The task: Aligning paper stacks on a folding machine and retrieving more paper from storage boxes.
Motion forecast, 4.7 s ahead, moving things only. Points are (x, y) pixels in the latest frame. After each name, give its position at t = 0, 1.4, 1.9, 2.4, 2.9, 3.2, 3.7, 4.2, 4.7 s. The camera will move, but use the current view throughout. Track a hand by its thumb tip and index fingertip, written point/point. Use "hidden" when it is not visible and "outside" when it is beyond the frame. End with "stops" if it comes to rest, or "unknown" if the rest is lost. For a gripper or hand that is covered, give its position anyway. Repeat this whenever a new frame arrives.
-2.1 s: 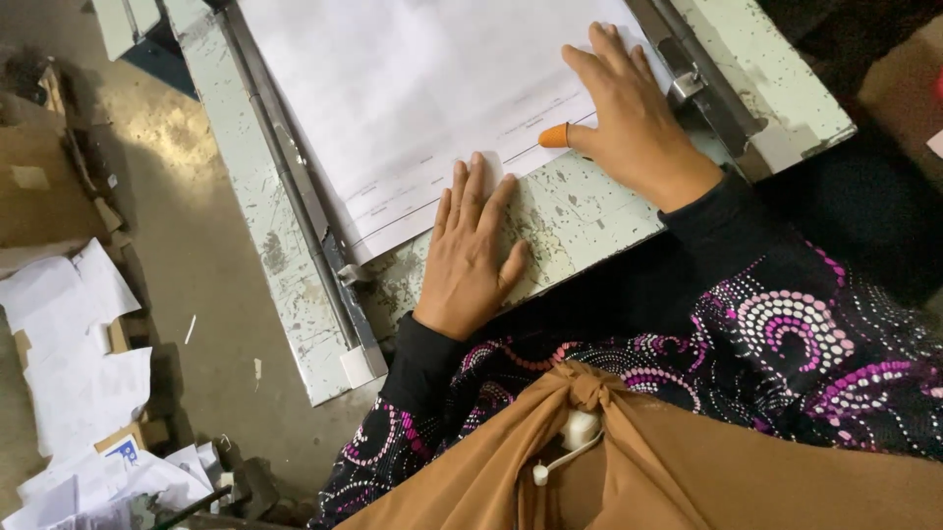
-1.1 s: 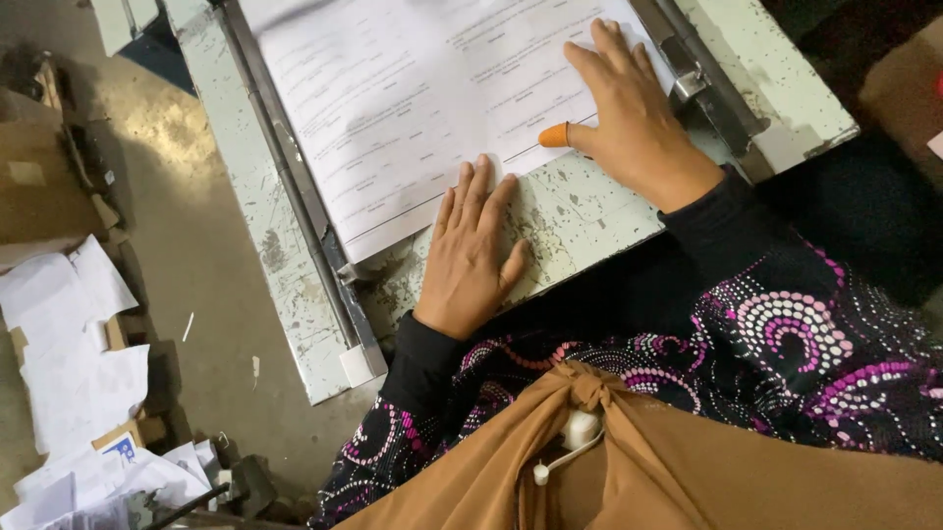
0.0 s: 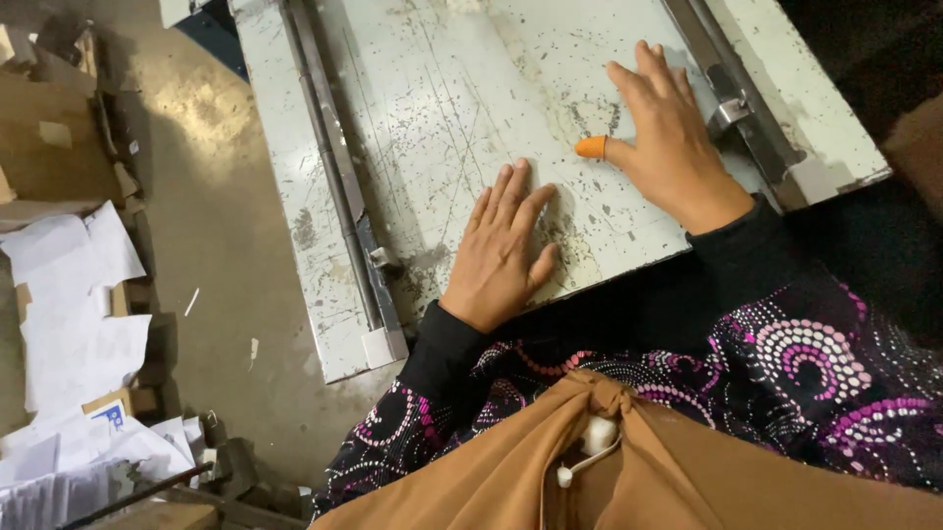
left hand: (556, 243)/(551, 187) (524, 326)/(536, 287) (516, 322)/(535, 292) (515, 324)/(531, 291) (500, 384)/(512, 371) (445, 383)/(452, 366) (314, 366)/(320, 340) (313, 325)/(318, 297) (294, 311)/(299, 284)
right hand: (584, 149)/(612, 62) (571, 220)/(595, 201) (570, 221)/(600, 201) (565, 230)/(584, 210) (572, 209)/(589, 182) (587, 210)/(603, 182) (602, 213)/(614, 182) (657, 190)/(662, 131) (376, 84)/(403, 82)

